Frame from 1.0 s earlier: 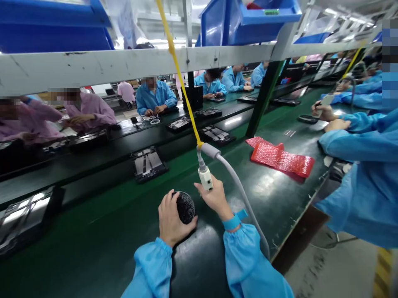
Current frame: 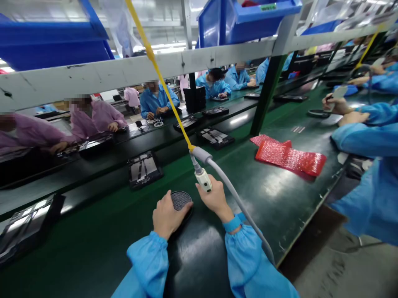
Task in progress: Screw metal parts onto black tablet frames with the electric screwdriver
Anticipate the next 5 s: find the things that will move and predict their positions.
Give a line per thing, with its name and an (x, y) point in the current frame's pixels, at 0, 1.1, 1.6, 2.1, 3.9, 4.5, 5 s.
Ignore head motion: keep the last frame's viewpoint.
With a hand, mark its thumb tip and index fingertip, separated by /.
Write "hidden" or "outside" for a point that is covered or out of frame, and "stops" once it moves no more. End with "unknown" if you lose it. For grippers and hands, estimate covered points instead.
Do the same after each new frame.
white electric screwdriver: (203, 180) (191, 186) (204, 176) (171, 252) (193, 200) (188, 201) (144, 218)
round black screw tray: (181, 204) (199, 240) stops
black tablet frame: (144, 169) (139, 172) (141, 218) (125, 287) (159, 281) stops
left hand: (186, 203)/(169, 191) (126, 192)/(136, 179) (130, 260)/(139, 232) outside/(106, 282) unknown
right hand: (199, 183)/(199, 179) (195, 192)/(190, 182) (193, 184)/(194, 178) outside/(142, 269) (173, 212)/(175, 200) (172, 213)/(175, 201) (116, 247)/(121, 223)

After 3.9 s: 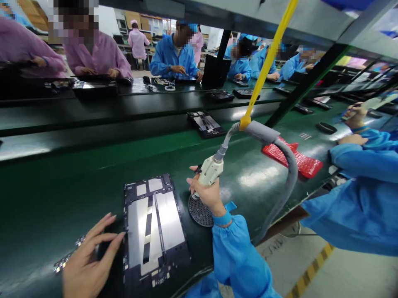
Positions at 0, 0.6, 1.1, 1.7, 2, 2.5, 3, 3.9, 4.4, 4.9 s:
white electric screwdriver: (210, 172) (205, 172) (177, 175) (121, 182) (120, 182) (116, 192) (118, 192) (206, 170) (204, 172) (195, 164)
right hand: (187, 178)/(190, 168) (186, 179)/(189, 169) (139, 195)/(144, 175) (89, 202)/(97, 183) (88, 202)/(96, 185) (85, 213)/(90, 210) (86, 213)/(94, 212) (182, 177)/(186, 167) (182, 179)/(185, 171) (160, 178)/(165, 164)

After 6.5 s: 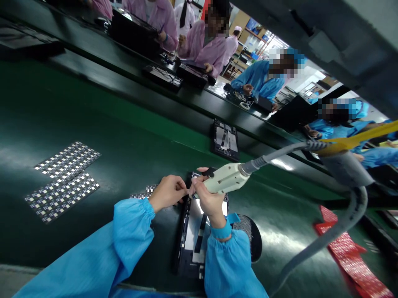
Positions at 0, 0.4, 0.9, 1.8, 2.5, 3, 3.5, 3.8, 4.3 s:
white electric screwdriver: (225, 180) (224, 180) (221, 180) (326, 248) outside (247, 205) (232, 204) (232, 210) (218, 208)
black tablet frame: (197, 227) (197, 227) (197, 227) (202, 222) (194, 212) (160, 136) (162, 117) (149, 117) hidden
left hand: (190, 191)/(186, 192) (191, 192)/(185, 192) (187, 185)/(181, 188) (211, 269)/(210, 268) (184, 253)/(201, 243) (150, 147)/(157, 132) (150, 133)/(157, 122) (132, 127)/(138, 115) unknown
right hand: (193, 177)/(200, 166) (191, 179)/(194, 171) (189, 180)/(194, 174) (276, 258)/(268, 218) outside (228, 224)/(231, 187) (219, 225)/(213, 191) (220, 236)/(214, 199) (202, 230)/(207, 195)

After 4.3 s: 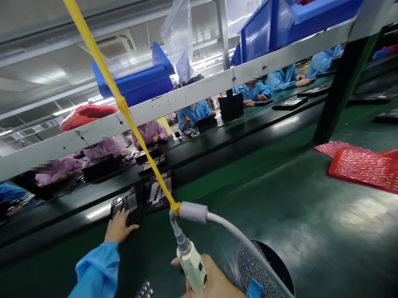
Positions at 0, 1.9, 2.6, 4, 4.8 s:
white electric screwdriver: (193, 267) (216, 232) (222, 230) (265, 221) (252, 222)
black tablet frame: (160, 190) (187, 242) (188, 281) (200, 295) outside
small strip of metal parts: (145, 291) hidden (145, 295) outside outside
right hand: outside/(176, 260) (204, 249)/(203, 232) (204, 252)/(208, 238) (236, 230)/(241, 221) (230, 232)/(231, 219)

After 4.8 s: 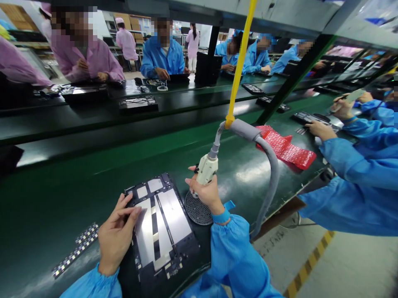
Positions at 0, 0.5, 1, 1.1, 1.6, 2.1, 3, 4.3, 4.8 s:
white electric screwdriver: (206, 171) (213, 164) (148, 176) (141, 177) (136, 179) (134, 178) (135, 183) (215, 168) (208, 170)
left hand: (139, 208)/(137, 210) (122, 219)/(119, 221) (132, 210)/(135, 212) (132, 211)/(135, 213) (135, 211)/(130, 206) (142, 207)/(137, 208) (139, 207)/(138, 211) (143, 210)/(137, 213) (141, 211)/(138, 213)
right hand: (186, 178)/(189, 169) (180, 176)/(186, 158) (108, 203)/(115, 176) (104, 205)/(110, 178) (102, 204)/(111, 179) (104, 200)/(113, 179) (107, 203)/(113, 188) (188, 176)/(196, 170) (186, 177)/(189, 168)

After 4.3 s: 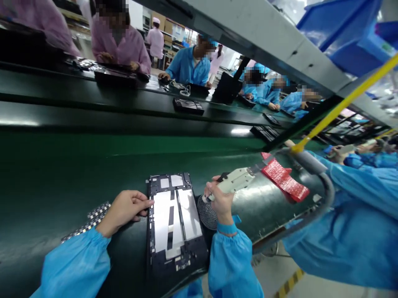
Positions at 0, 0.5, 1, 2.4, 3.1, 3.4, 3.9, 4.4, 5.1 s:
white electric screwdriver: (235, 180) (225, 180) (233, 172) (167, 165) (166, 170) (165, 171) (165, 171) (164, 171) (208, 169)
left hand: (158, 203)/(148, 204) (155, 203)/(146, 204) (156, 197)/(148, 202) (155, 213)/(152, 187) (155, 214)/(151, 187) (155, 213)/(151, 187) (155, 214)/(152, 187) (155, 213)/(152, 188) (180, 272)/(183, 262)
right hand: (208, 182)/(214, 178) (203, 182)/(207, 175) (199, 175)/(205, 164) (138, 177)/(145, 163) (137, 182)/(142, 169) (137, 183)/(141, 170) (137, 183)/(141, 176) (138, 184)/(144, 176) (181, 177)/(186, 178)

